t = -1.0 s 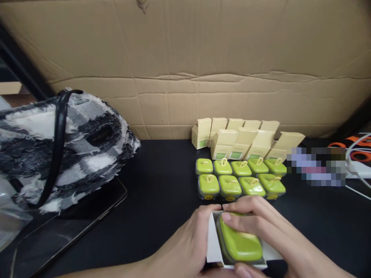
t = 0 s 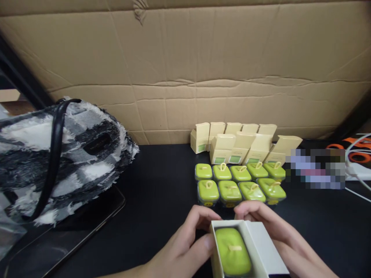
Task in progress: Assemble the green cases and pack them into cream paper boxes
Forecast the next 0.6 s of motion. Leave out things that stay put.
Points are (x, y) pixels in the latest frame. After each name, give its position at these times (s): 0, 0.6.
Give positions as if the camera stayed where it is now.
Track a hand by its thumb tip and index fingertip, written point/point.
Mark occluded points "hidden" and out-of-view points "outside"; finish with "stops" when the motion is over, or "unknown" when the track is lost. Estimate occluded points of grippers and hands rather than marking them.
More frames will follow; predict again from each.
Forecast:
left hand: (215, 233)/(220, 225) (218, 242)/(221, 221)
right hand: (252, 229)/(236, 215) (246, 234)/(234, 226)

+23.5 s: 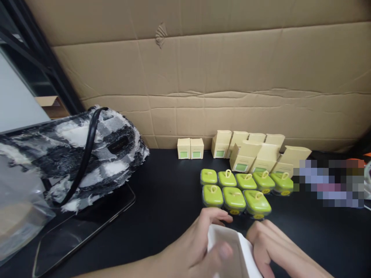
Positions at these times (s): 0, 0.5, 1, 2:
cream paper box: (231, 253) (232, 247) (232, 242) (235, 246)

